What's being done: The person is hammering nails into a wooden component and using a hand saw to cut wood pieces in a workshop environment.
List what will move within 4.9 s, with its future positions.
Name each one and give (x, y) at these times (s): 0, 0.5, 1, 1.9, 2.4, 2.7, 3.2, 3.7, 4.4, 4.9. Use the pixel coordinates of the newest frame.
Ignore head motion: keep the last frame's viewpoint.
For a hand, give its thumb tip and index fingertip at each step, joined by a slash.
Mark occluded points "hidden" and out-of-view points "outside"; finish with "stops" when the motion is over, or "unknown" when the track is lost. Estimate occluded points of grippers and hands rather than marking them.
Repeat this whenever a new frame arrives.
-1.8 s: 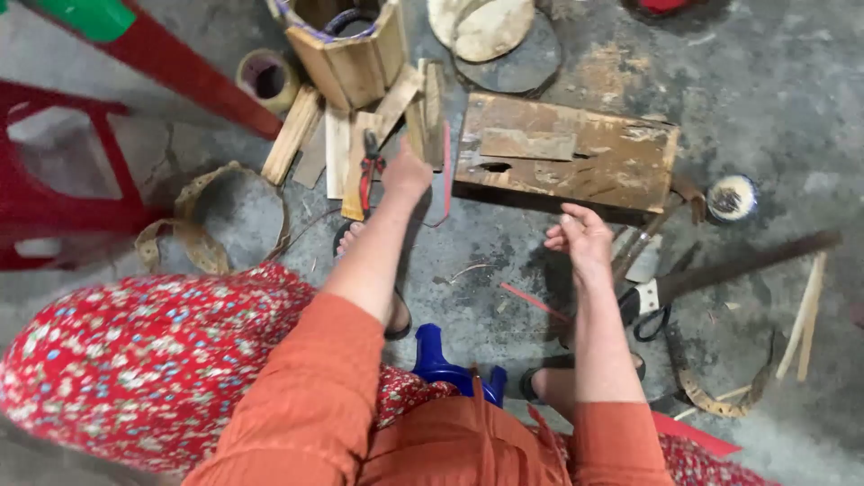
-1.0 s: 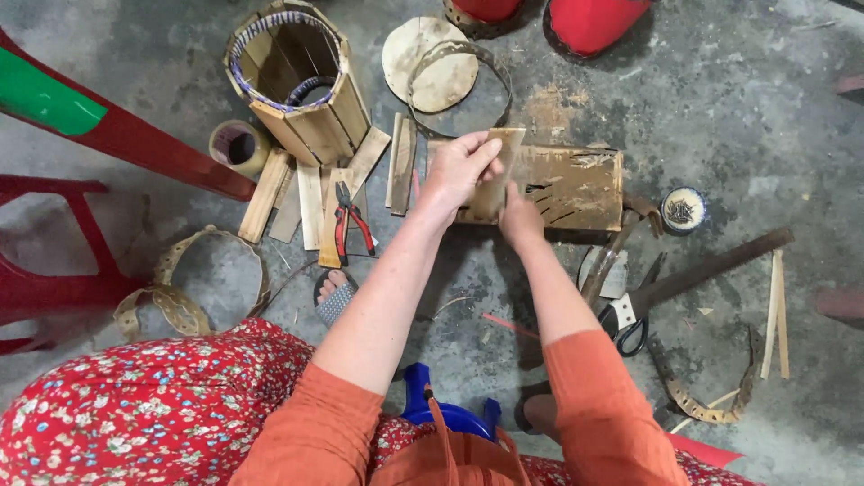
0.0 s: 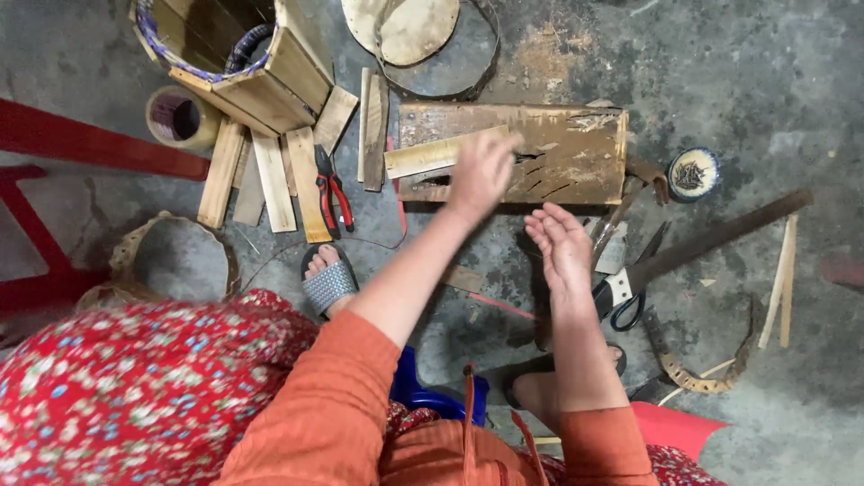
claw hammer with wooden handle: (607, 229) (607, 229) (607, 229) (632, 253) (702, 234) (575, 230) (562, 237) (546, 214) (547, 208) (537, 210)
left hand: (513, 153)/(524, 135) (551, 243)/(554, 235) (551, 219)/(549, 220) (502, 130)/(505, 126) (510, 129)/(512, 127) (516, 126)/(515, 121) (516, 127)/(517, 123) (506, 139)/(507, 130) (510, 137)/(502, 117) (489, 160)/(494, 137)
right hand: (547, 219)/(546, 203) (555, 237)/(565, 221) (571, 233)/(583, 217) (603, 269)/(609, 267) (638, 246)/(656, 228) (559, 238)/(565, 233) (549, 236)/(553, 241) (532, 223)/(556, 204) (531, 220)/(562, 183) (524, 223)/(553, 182)

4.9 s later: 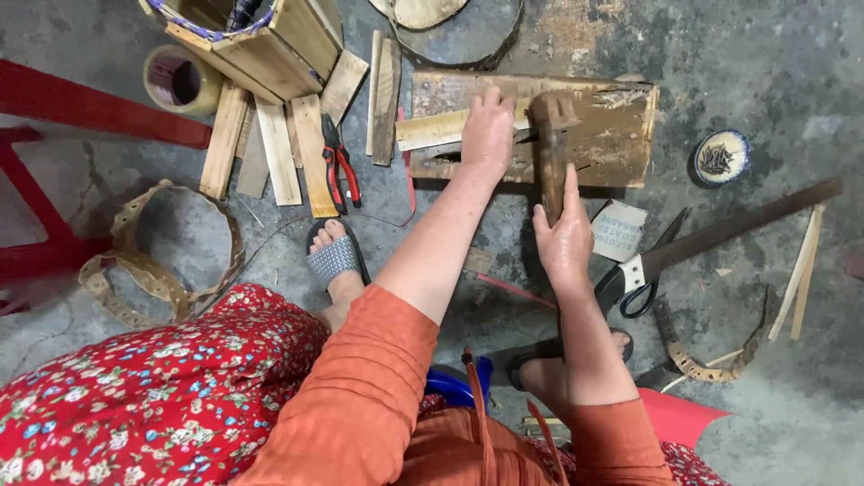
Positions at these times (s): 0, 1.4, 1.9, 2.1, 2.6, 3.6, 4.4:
claw hammer with wooden handle: (553, 193) (543, 173) (548, 180) (542, 178) (548, 177) (523, 173) (538, 178)
left hand: (505, 137)/(512, 112) (493, 78)/(481, 52) (497, 74)/(483, 52) (499, 75)/(483, 51) (500, 76)/(484, 53) (464, 87)/(471, 24) (459, 97)/(476, 27)
right hand: (540, 208)/(574, 164) (529, 195)/(564, 154) (533, 201)/(571, 159) (530, 198)/(564, 155) (531, 198)/(570, 158) (504, 194)/(540, 153) (520, 197)/(558, 154)

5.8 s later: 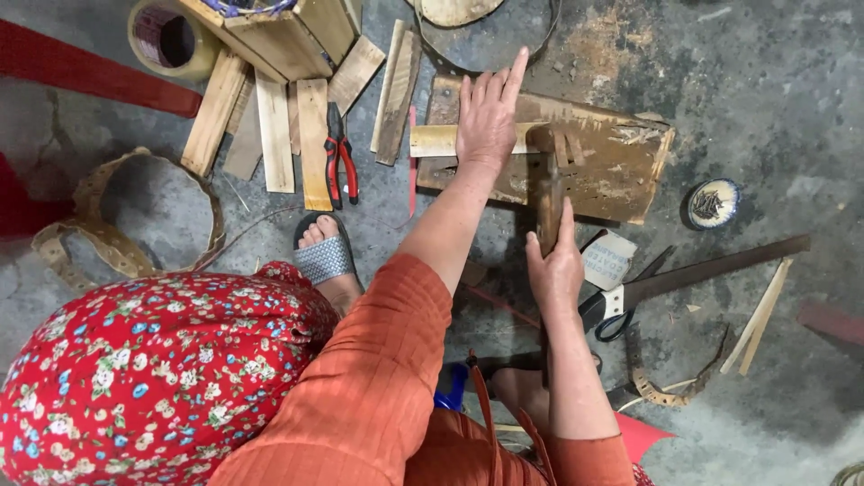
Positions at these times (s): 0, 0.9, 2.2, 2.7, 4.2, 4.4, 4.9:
claw hammer with wooden handle: (549, 223) (578, 229) (589, 242) stops
left hand: (484, 112)/(520, 52) (483, 117)/(519, 54) (516, 108)/(524, 78) stops
right hand: (532, 236)/(568, 199) (555, 240)/(598, 215) (561, 145)/(569, 141) (565, 138)/(572, 134) (568, 134)/(567, 118) (557, 131)/(559, 121) (550, 127)/(551, 134)

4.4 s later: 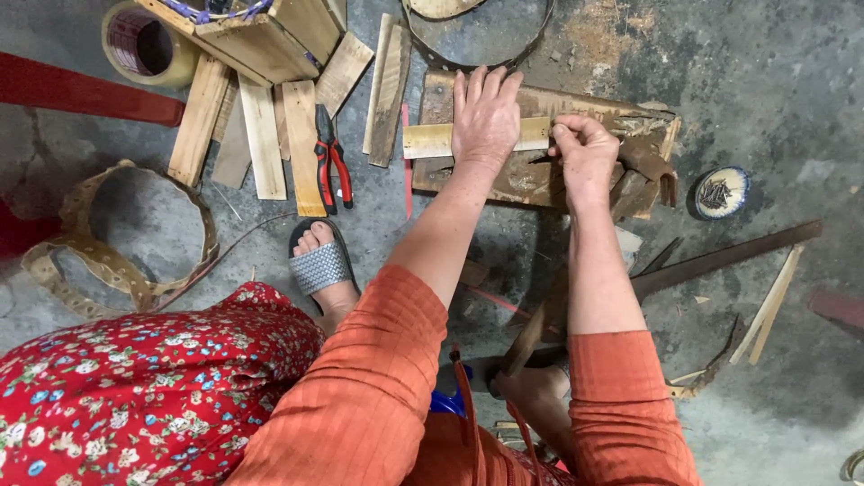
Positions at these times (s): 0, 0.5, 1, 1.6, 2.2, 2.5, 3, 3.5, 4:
claw hammer with wooden handle: (581, 259) (581, 259) (581, 259) (581, 259) (603, 247) (595, 223) (589, 217) (566, 226) (556, 223)
right hand: (554, 127)/(555, 117) (546, 123)/(546, 130) (542, 130)/(542, 134) (563, 143)/(575, 118) (587, 226)/(591, 218) (568, 217)/(597, 197) (569, 217)/(599, 191) (542, 221)/(573, 193) (536, 220)/(563, 194)

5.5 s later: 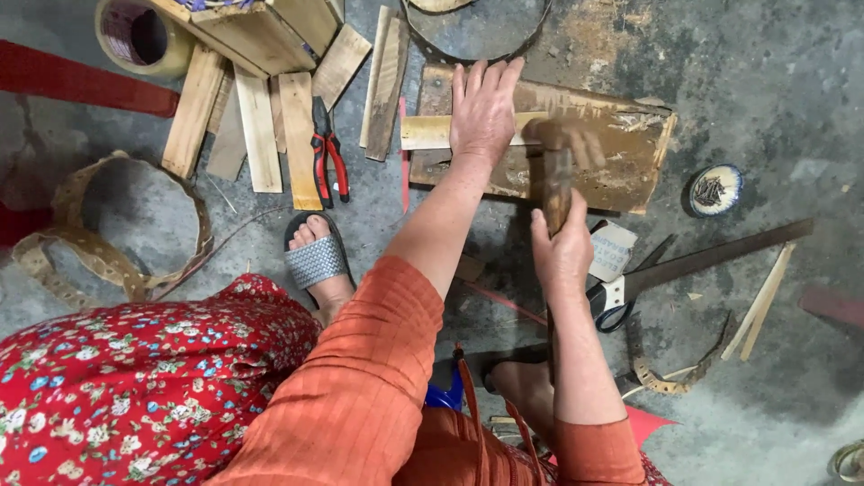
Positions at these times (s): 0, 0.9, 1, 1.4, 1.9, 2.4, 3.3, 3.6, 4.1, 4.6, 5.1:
claw hammer with wooden handle: (556, 216) (577, 205) (573, 206) (572, 205) (584, 208) (577, 210) (557, 208) (556, 206) (554, 208) (570, 210) (574, 215)
right hand: (537, 214)/(569, 190) (560, 202)/(592, 179) (555, 204)/(586, 180) (556, 204)/(585, 182) (565, 205)/(599, 181) (556, 206)/(592, 183) (538, 207)/(570, 180) (539, 204)/(571, 176) (538, 209)/(568, 181) (549, 206)/(586, 181) (553, 216)/(589, 194)

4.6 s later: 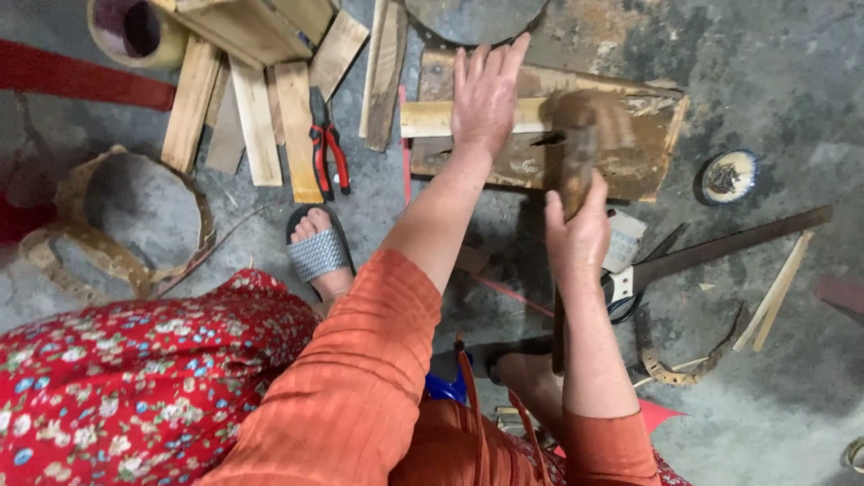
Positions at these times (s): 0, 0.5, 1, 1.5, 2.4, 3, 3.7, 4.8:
pale yellow wooden slat: (474, 117) (477, 117) (478, 116) (477, 117) (477, 117) (476, 116) (477, 115) (498, 150)
claw hammer with wooden handle: (574, 200) (578, 205) (582, 207) (584, 203) (579, 191) (571, 199) (578, 197) (595, 287)
left hand: (498, 97)/(522, 34) (493, 89)/(523, 34) (495, 94)/(523, 34) (492, 89)/(522, 34) (502, 93)/(524, 36) (500, 92)/(525, 35) (502, 96)/(526, 26) (530, 167)/(539, 131)
right hand: (553, 196)/(591, 169) (557, 206)/(595, 182) (562, 206)/(595, 186) (563, 202)/(600, 179) (562, 192)/(594, 166) (548, 202)/(581, 174) (557, 199)/(593, 171) (594, 264)/(618, 245)

